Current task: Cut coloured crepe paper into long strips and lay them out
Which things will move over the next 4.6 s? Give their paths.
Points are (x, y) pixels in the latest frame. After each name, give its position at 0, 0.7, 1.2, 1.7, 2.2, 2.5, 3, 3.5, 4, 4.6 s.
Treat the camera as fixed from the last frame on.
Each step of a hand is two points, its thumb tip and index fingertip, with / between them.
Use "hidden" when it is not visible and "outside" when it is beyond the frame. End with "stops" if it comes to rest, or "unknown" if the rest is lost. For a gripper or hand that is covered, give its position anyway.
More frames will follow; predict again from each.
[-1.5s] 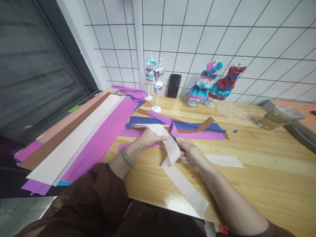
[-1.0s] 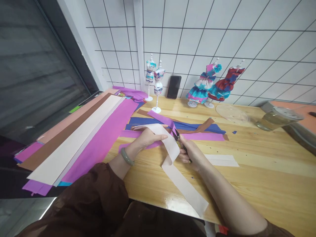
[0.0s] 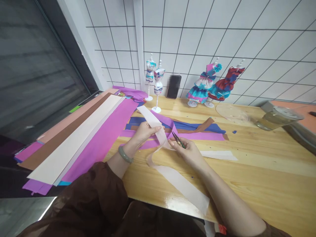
black and yellow scissors: (179, 140) (178, 139) (171, 142) (174, 144) (176, 145) (176, 143) (176, 141) stops
white crepe paper strip: (158, 149) (157, 154) (158, 158) (159, 160) (158, 162) (157, 163) (159, 162) (160, 162) (161, 162) (163, 162)
left hand: (162, 128)/(162, 125) (161, 124)/(161, 126) (158, 122)/(157, 122) (164, 128)/(165, 127) (167, 131)/(169, 129) (168, 131)/(170, 130) (169, 132)/(170, 131) (168, 132)/(170, 131) (168, 133)/(170, 132) (170, 135)/(170, 137)
right hand: (170, 143)/(170, 143) (177, 138)/(172, 143) (174, 140)/(170, 150) (176, 138)/(171, 149) (177, 137)/(169, 148) (176, 137)/(170, 147) (177, 137)/(172, 147) stops

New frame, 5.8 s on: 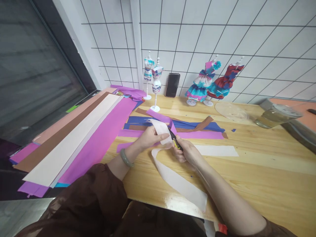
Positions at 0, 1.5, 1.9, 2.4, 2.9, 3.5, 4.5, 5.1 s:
left hand: (169, 135)/(170, 126) (166, 132)/(169, 126) (166, 133)/(167, 124) (163, 126)/(164, 125) (165, 128)/(166, 125) (164, 128)/(166, 126) (166, 129)/(167, 126) (166, 130)/(167, 127)

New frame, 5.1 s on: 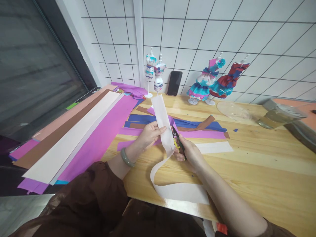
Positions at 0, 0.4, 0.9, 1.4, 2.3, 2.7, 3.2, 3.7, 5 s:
white crepe paper strip: (160, 163) (161, 163) (163, 162) (164, 161) (166, 161) (167, 161) (168, 160) (167, 163) (172, 162)
left hand: (168, 129)/(169, 125) (169, 130)/(170, 127) (169, 130)/(170, 127) (169, 130)/(170, 125) (171, 134)/(173, 128) (172, 134)/(173, 130) (171, 133)/(172, 128) (167, 128)/(167, 127) (169, 128)/(170, 129)
right hand: (178, 133)/(175, 146) (177, 133)/(175, 144) (178, 133)/(178, 147) (178, 133)/(180, 149) (179, 133)/(180, 148) (179, 132)/(182, 148) (179, 132)/(178, 146) (177, 134)/(173, 146) (178, 133)/(176, 145)

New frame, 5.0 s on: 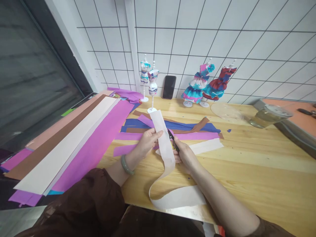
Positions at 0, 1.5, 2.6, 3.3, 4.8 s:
white crepe paper strip: (168, 166) (164, 168) (170, 171) stops
left hand: (164, 132)/(165, 132) (163, 130)/(164, 135) (166, 133)/(167, 136) (168, 136)/(168, 138) (169, 138)/(168, 139)

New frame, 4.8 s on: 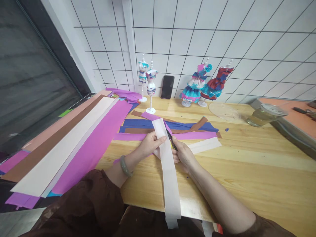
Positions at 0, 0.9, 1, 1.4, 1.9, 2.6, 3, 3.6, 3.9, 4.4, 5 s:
left hand: (168, 138)/(167, 139) (164, 133)/(164, 136) (164, 133)/(164, 136) (164, 134)/(164, 136) (165, 135)/(165, 137) (166, 136)/(166, 138) (166, 136)/(166, 138) (162, 132)/(163, 133) (164, 133)/(164, 134) (164, 134)/(164, 135) (165, 135)/(166, 137)

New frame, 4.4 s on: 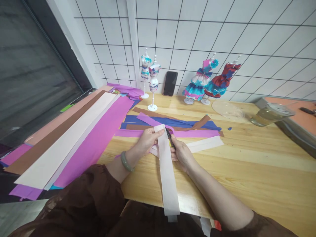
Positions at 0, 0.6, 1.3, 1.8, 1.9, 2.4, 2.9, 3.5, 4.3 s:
black and yellow scissors: (170, 139) (172, 139) (172, 139) (172, 138) (172, 138) (173, 139) (217, 150) (275, 164) (275, 164)
white crepe paper strip: (167, 171) (167, 172) (167, 172) (166, 173) (166, 172) (167, 173) (163, 166) (162, 150) (169, 153)
white crepe paper strip: (196, 146) (196, 146) (196, 146) (196, 146) (196, 146) (196, 146) (185, 150) (203, 150) (203, 150)
left hand: (166, 131)/(166, 132) (167, 132)/(168, 134) (167, 134)/(169, 136) (168, 134)/(170, 137) (168, 135)/(170, 137) (168, 135)/(170, 139) (149, 118)/(152, 120) (159, 82)/(163, 88) (115, 149)/(113, 143)

